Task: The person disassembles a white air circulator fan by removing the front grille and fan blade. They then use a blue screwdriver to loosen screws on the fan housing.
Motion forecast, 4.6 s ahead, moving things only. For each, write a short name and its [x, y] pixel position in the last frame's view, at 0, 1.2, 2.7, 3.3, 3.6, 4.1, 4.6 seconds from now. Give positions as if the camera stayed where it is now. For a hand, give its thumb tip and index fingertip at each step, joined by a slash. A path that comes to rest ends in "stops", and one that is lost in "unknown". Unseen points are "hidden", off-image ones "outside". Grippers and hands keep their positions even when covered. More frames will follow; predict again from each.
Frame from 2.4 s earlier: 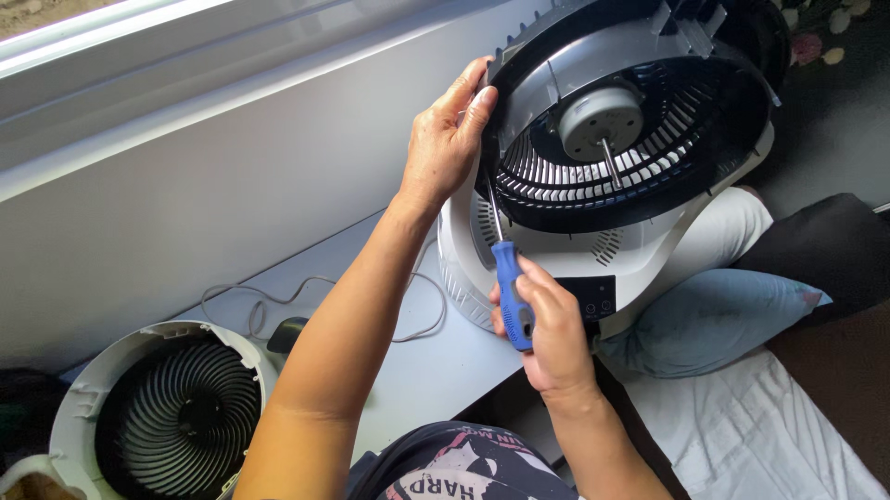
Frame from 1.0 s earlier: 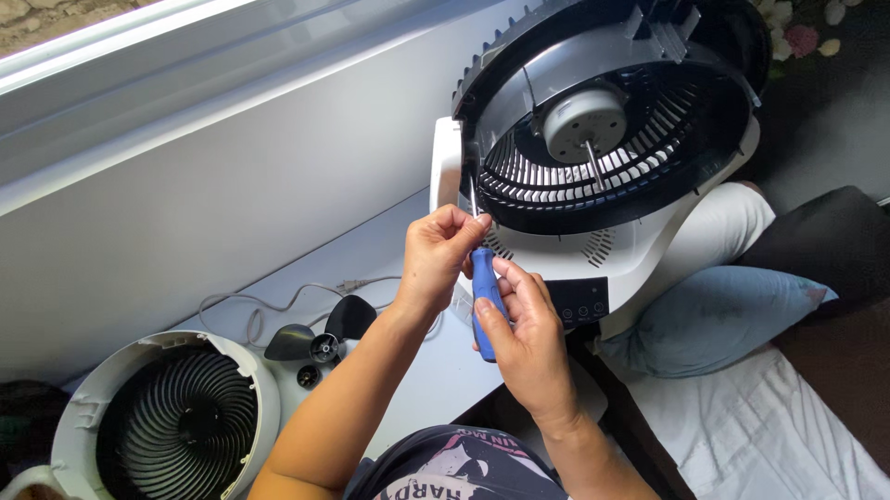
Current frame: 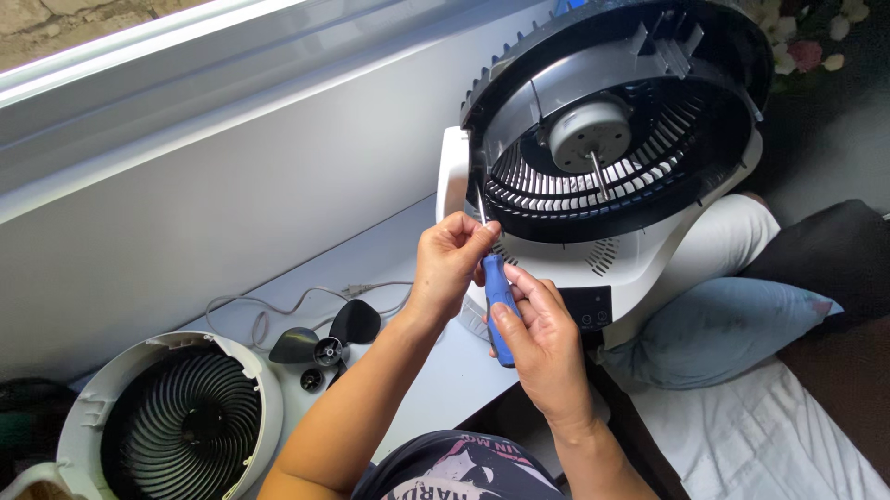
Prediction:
blue-handled screwdriver: [494, 276] [494, 278] [487, 259] [481, 260] [476, 267] [471, 269] [483, 275]
left hand: [494, 224]/[487, 241] [494, 225]/[486, 242] [473, 251]/[482, 237] [467, 258]/[477, 244] [476, 268]/[486, 238] [486, 266]/[493, 240] [479, 251]/[498, 244]
right hand: [496, 307]/[502, 268] [495, 310]/[500, 271] [469, 336]/[510, 294] [467, 347]/[487, 315] [475, 357]/[503, 304] [472, 325]/[510, 295] [484, 324]/[503, 305]

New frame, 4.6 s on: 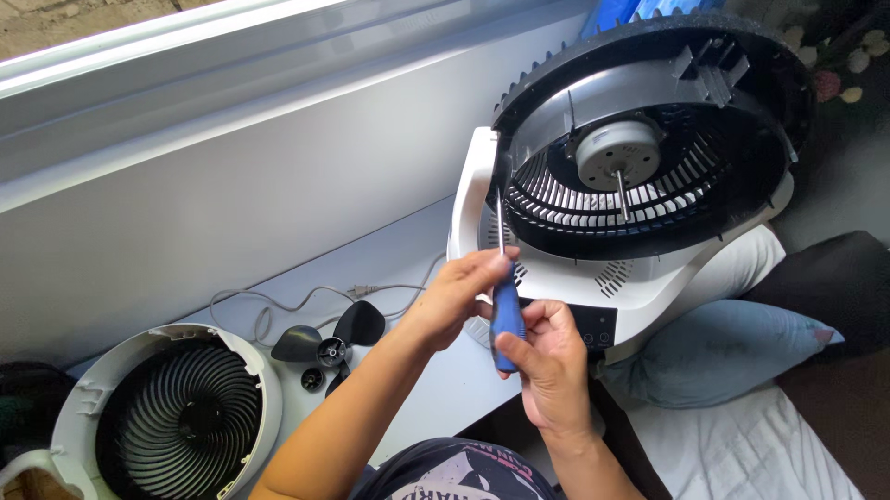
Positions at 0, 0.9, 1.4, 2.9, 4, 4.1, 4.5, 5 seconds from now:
left hand: [502, 261]/[520, 253] [489, 275]/[507, 243] [480, 268]/[498, 237] [469, 243]/[494, 218] [503, 231]/[503, 206] [503, 231]/[503, 206] [509, 239]/[503, 243] [521, 272]/[514, 250]
right hand: [506, 335]/[524, 316] [523, 322]/[507, 313] [529, 317]/[499, 302] [502, 322]/[500, 288] [509, 318]/[497, 287] [509, 317]/[497, 287] [524, 315]/[525, 292] [515, 332]/[513, 299]

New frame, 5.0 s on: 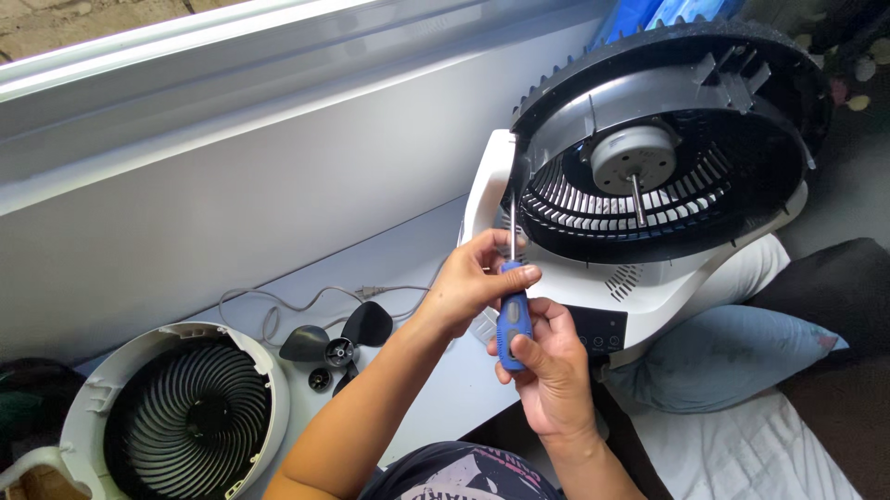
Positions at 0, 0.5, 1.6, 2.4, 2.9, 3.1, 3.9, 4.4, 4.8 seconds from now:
blue-handled screwdriver: [513, 285] [518, 286] [514, 290] [505, 291] [497, 291] [494, 290] [500, 299] [488, 342] [473, 346]
left hand: [530, 274]/[523, 252] [531, 272]/[530, 230] [509, 258]/[519, 238] [517, 251]/[512, 223] [501, 238]/[512, 226] [513, 240]/[512, 237] [484, 225]/[501, 218] [467, 225]/[478, 215] [410, 311]/[413, 308]
right hand: [524, 333]/[521, 300] [531, 328]/[522, 301] [523, 328]/[519, 289] [485, 337]/[511, 288] [511, 327]/[499, 294] [502, 324]/[496, 295] [487, 346]/[495, 317] [491, 403]/[492, 363] [480, 395]/[477, 359]

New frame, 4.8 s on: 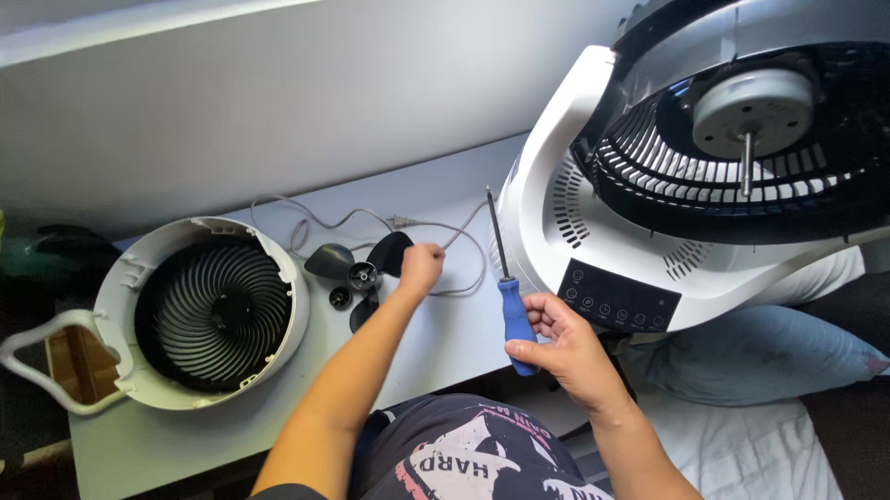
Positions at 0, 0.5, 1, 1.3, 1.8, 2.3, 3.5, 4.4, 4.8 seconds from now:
blue-handled screwdriver: [510, 296] [536, 301] [716, 315] [766, 304] [765, 279] [764, 279] [761, 279] [767, 274] [769, 280]
white and black air circulator fan body: [723, 164] [723, 164] [723, 164] [759, 168] [744, 168] [757, 168] [749, 167] [752, 161] [753, 159]
left hand: [442, 250]/[445, 247] [445, 268]/[447, 260] [594, 197]/[584, 158] [650, 204]/[592, 144] [569, 116]/[569, 87] [660, 23]/[652, 19] [606, 122]/[616, 56] [653, 106]/[660, 78] [668, 104]/[644, 28]
right hand: [509, 347]/[511, 310] [535, 357]/[536, 313] [683, 360]/[698, 310] [741, 311]/[756, 293] [747, 283]/[751, 270] [756, 287]/[751, 269] [758, 285]/[751, 268] [757, 274]/[769, 263] [754, 275]/[763, 262]

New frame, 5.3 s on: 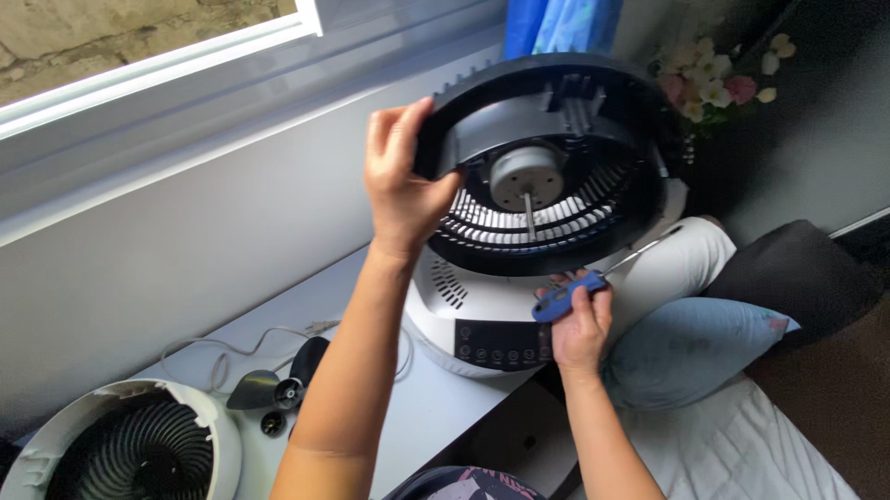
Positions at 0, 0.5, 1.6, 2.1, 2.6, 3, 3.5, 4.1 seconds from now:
blue-handled screwdriver: [592, 282] [612, 294] [630, 295] [622, 298] [623, 293] [631, 281] [618, 294] [620, 296]
white and black air circulator fan body: [534, 211] [527, 211] [522, 210] [523, 204] stops
left hand: [450, 166]/[426, 100] [485, 196]/[486, 174] [624, 175]/[597, 199] [619, 181]/[592, 213] stops
right hand: [581, 289]/[583, 272] [606, 303]/[604, 279] [650, 303]/[624, 267] [644, 305]/[613, 270] [646, 302]/[620, 274] [623, 295]/[638, 257] [625, 306]/[615, 268] [641, 307]/[616, 268]

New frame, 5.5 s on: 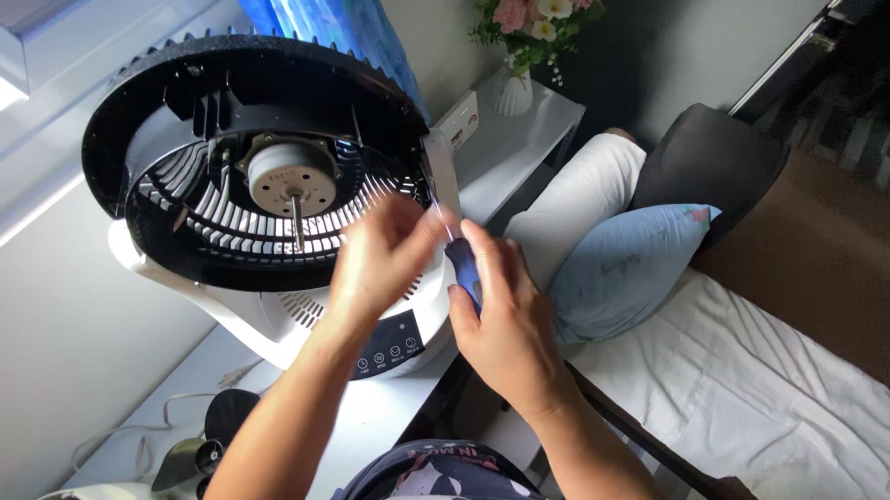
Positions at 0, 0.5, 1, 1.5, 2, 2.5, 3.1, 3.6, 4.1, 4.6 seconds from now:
blue-handled screwdriver: [460, 258] [439, 272] [463, 246] [463, 266] [458, 261] [459, 260] [456, 262] [455, 260] [460, 254] [457, 250]
left hand: [441, 219]/[421, 229] [433, 231]/[449, 218] [460, 257]/[452, 237] [389, 136]/[383, 185] [387, 142]/[380, 192] [386, 142]/[379, 193] [387, 142]/[383, 183] [388, 143]/[382, 186] [389, 145]/[386, 187] [384, 145]/[378, 190]
right hand: [454, 285]/[470, 222] [472, 299]/[428, 310] [458, 299]/[480, 269] [483, 294]/[472, 258] [481, 283]/[463, 252] [484, 283]/[464, 252] [481, 283]/[461, 253] [483, 281]/[462, 253] [497, 264]/[462, 247] [450, 296]/[450, 247]

